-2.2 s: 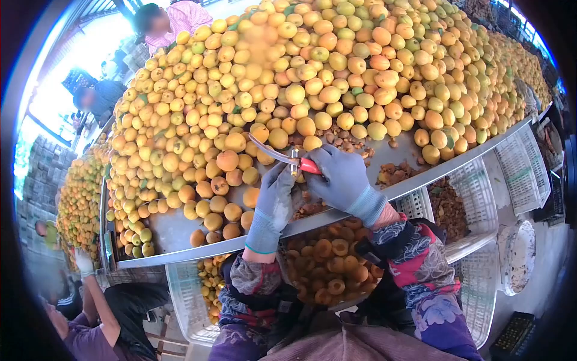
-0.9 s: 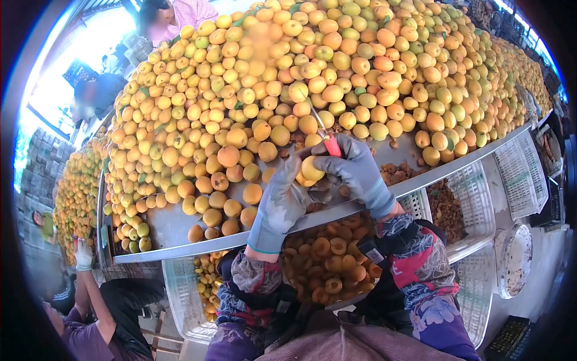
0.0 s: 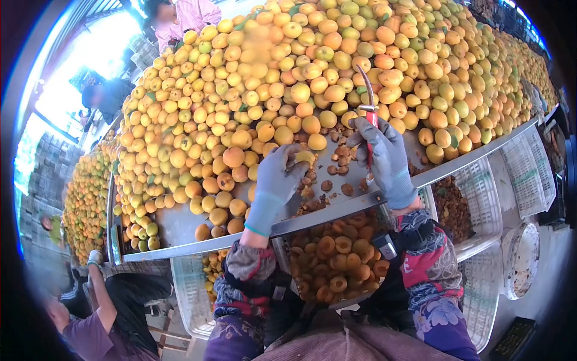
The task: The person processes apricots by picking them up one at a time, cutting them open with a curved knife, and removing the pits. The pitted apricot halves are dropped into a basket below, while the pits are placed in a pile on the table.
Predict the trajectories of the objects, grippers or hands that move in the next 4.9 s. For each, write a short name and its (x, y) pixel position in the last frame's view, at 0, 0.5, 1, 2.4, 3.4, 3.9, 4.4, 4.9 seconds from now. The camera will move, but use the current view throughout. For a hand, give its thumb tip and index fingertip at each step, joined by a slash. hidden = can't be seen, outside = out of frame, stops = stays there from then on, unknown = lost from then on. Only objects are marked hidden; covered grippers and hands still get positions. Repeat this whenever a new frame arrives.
curved knife with red handle: (371, 110) (359, 118) (323, 165) (305, 179) (302, 181) (302, 182) (300, 179) (322, 148)
yellow apricot: (304, 159) (300, 148) (294, 162) (281, 160) (269, 156) (269, 157) (268, 154) (290, 165)
left hand: (304, 167)/(300, 148) (309, 155)/(302, 141) (292, 176)/(298, 142) (269, 165)/(289, 145) (243, 153)/(273, 146) (248, 152)/(274, 144) (252, 152)/(275, 142) (272, 162)/(291, 146)
right hand: (361, 122)/(356, 127) (361, 126)/(343, 138) (330, 176)/(322, 181) (302, 192)/(305, 174) (301, 195)/(312, 183) (302, 195)/(314, 183) (306, 192)/(299, 201) (308, 185)/(313, 150)

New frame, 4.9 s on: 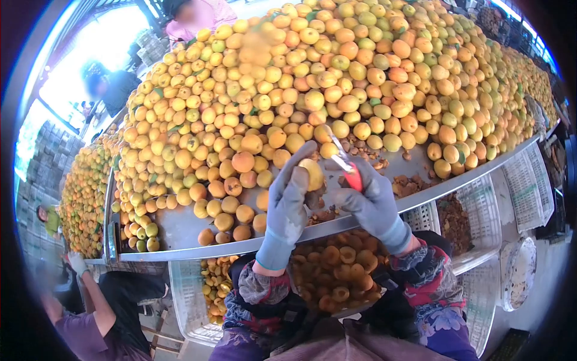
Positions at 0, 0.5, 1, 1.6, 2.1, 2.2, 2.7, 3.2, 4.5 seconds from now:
curved knife with red handle: (344, 161) (329, 184) (328, 210) (392, 141) (408, 146) (400, 154) (396, 137) (402, 148) (398, 136)
yellow apricot: (309, 175) (325, 192) (304, 186) (321, 191) (339, 200) (341, 200) (336, 197) (336, 202) (332, 178)
left hand: (291, 171)/(310, 155) (306, 175)/(327, 181) (288, 166)/(304, 170) (302, 164)/(330, 176) (326, 174)/(344, 186) (329, 173)/(346, 182) (317, 175)/(336, 184) (314, 169)/(340, 182) (317, 163)/(336, 165)
right hand: (329, 197)/(334, 162) (324, 209)/(330, 172) (342, 232)/(337, 222) (375, 155)/(362, 160) (392, 145)/(364, 153) (377, 155)/(362, 155) (396, 137)/(360, 150) (398, 150)/(358, 151) (403, 130)/(374, 139)

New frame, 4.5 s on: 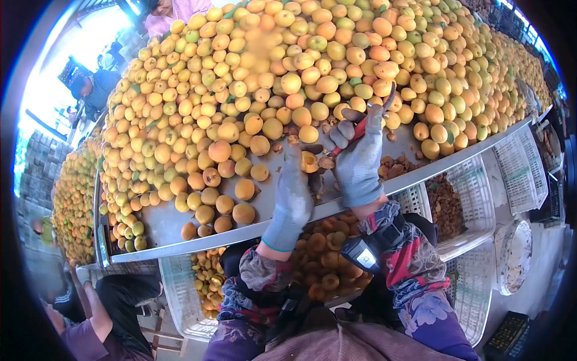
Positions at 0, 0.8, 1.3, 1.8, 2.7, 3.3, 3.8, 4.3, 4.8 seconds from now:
curved knife with red handle: (379, 114) (357, 103) (373, 105) (330, 129) (310, 150) (308, 145) (315, 143) (302, 158) (300, 159)
yellow apricot: (308, 134) (308, 134) (311, 133) (289, 141) (285, 149) (290, 149) (273, 144) (279, 144) (279, 144)
left hand: (292, 147)/(314, 148) (338, 201)/(342, 184) (311, 142)/(310, 123) (270, 138)/(292, 128) (278, 147)/(292, 134) (283, 144)/(292, 139) (262, 140)/(275, 130) (260, 143)/(280, 123) (264, 145)/(283, 124)
right hand: (384, 107)/(351, 119) (343, 112)/(341, 119) (360, 112)/(355, 124) (333, 136)/(316, 150) (307, 160)/(298, 161) (305, 152)/(292, 158) (306, 154)/(321, 152) (301, 170)/(298, 168) (296, 169)/(291, 170)

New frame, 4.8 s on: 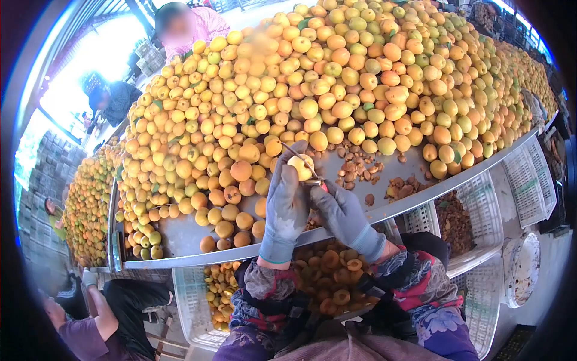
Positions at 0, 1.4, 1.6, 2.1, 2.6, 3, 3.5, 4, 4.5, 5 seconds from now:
curved knife with red handle: (318, 181) (312, 188) (310, 190) (316, 187) (327, 161) (327, 172) (328, 181) (335, 170) (347, 163) (375, 145)
yellow apricot: (300, 168) (286, 163) (280, 165) (286, 163) (321, 174) (322, 185) (320, 198) (323, 193) (326, 188) (321, 179)
left hand: (287, 168)/(303, 149) (265, 158)/(291, 154) (256, 160)/(282, 156) (264, 157)/(290, 149) (306, 168)/(316, 154) (308, 175)/(327, 184) (308, 179)/(325, 188) (312, 183)/(318, 168) (327, 190)/(312, 156) (315, 189)/(322, 163)
right hand: (315, 190)/(309, 191) (307, 203)/(320, 193) (307, 204)/(320, 192) (313, 200)/(313, 193) (321, 189)/(323, 157) (319, 195)/(324, 174) (319, 200)/(327, 186) (320, 192)/(321, 180) (332, 180)/(329, 178) (356, 161)/(349, 166)

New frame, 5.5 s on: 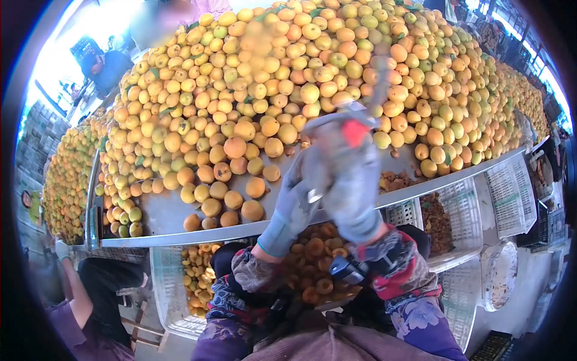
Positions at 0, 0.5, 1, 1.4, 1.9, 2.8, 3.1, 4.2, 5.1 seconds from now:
curved knife with red handle: (365, 117) (415, 131) (409, 124) (400, 127) (412, 128) (396, 121) (337, 141) (316, 168) (309, 170)
yellow apricot: (333, 168) (341, 176) (344, 178) (346, 176) (333, 185) hidden hidden hidden hidden
yellow apricot: (271, 173) (271, 173) (271, 173) (271, 173) (271, 173) (290, 160) (301, 152) (294, 150) (289, 144)
left hand: (313, 178)/(310, 150) (344, 192)/(347, 158) (355, 194)/(348, 153) (348, 192)/(349, 152) (333, 165)/(340, 166) (280, 178)/(277, 159) (304, 161)/(297, 138) (301, 164)/(294, 133) (279, 145)/(287, 128)
right hand: (333, 123)/(313, 132) (399, 132)/(373, 127) (398, 130)/(374, 128) (404, 128)/(375, 137) (415, 126)/(388, 132) (395, 126)/(372, 135) (345, 147)/(328, 167) (313, 181)/(310, 174) (306, 181)/(312, 181)

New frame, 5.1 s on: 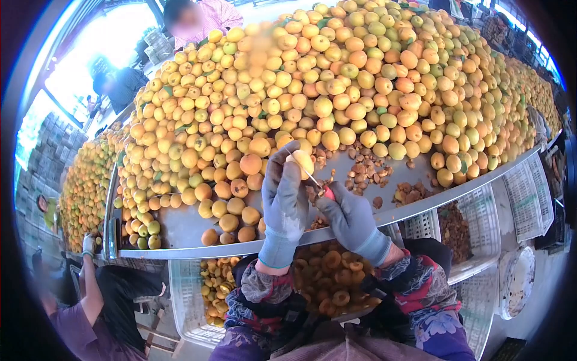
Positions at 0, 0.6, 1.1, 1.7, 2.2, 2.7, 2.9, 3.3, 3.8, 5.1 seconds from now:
curved knife with red handle: (322, 189) (321, 191) (323, 195) (348, 179) (361, 155) (340, 177) (346, 174) (336, 229) (332, 187) (347, 168)
yellow apricot: (300, 164) (290, 158) (283, 159) (284, 163) (306, 166) (327, 177) (333, 180) (313, 177) (327, 190) hidden
orange apricot: (276, 203) (276, 203) (276, 203) (276, 203) (276, 203) (276, 203) (276, 203) (276, 203) (276, 203) (300, 168)
left hand: (290, 166)/(298, 147) (269, 160)/(290, 149) (261, 155)/(281, 149) (261, 154)/(294, 151) (287, 161)/(311, 152) (321, 175)/(338, 181) (309, 166)/(333, 173) (295, 166)/(311, 172) (319, 172)/(328, 178) (287, 172)/(296, 146)
right hand: (319, 200)/(326, 198) (316, 205)/(327, 198) (322, 207)/(331, 190) (349, 195)/(350, 199) (360, 166)/(349, 175) (336, 199)/(341, 166) (343, 196)/(342, 168) (348, 246)/(342, 235) (333, 203)/(339, 182) (352, 181)/(343, 186)

